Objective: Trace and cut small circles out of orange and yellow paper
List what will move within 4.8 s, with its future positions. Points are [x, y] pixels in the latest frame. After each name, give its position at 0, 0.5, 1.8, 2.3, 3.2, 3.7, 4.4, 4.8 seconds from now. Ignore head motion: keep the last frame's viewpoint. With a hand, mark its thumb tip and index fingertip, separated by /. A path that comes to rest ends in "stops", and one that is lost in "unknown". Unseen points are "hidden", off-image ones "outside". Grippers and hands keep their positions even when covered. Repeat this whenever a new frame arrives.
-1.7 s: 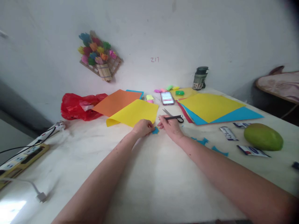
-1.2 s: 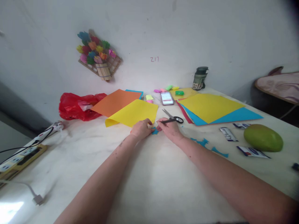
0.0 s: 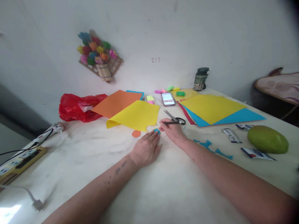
left hand: [161, 147]/[162, 137] [161, 148]/[161, 136] [161, 148]/[161, 136] [154, 138]/[154, 127] [156, 145]/[159, 136] [157, 145]/[159, 136] [158, 145]/[160, 136] [159, 144]/[160, 133]

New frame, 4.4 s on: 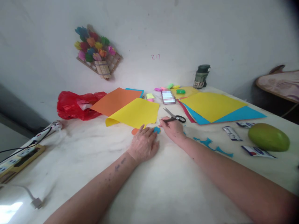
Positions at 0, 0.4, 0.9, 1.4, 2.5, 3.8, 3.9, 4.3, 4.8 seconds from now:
black pen: [169, 120] [167, 119] [172, 115] [170, 112] [169, 113] [166, 114] stops

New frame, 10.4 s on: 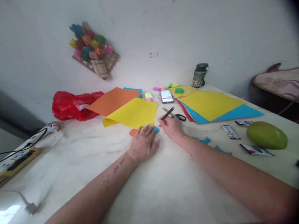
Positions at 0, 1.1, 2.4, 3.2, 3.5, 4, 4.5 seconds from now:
left hand: [158, 142]/[158, 131] [159, 142]/[158, 131] [152, 138]/[152, 133] [160, 141]/[157, 130] [161, 142]/[158, 131] stops

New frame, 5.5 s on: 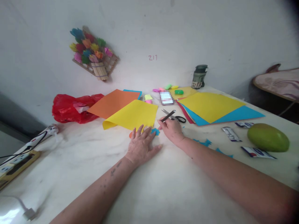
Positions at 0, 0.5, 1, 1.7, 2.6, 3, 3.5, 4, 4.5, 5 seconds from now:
black pen: [167, 117] [167, 116] [167, 116] [169, 116] [160, 126] [157, 130] [167, 119] [168, 121] [170, 123] [168, 125]

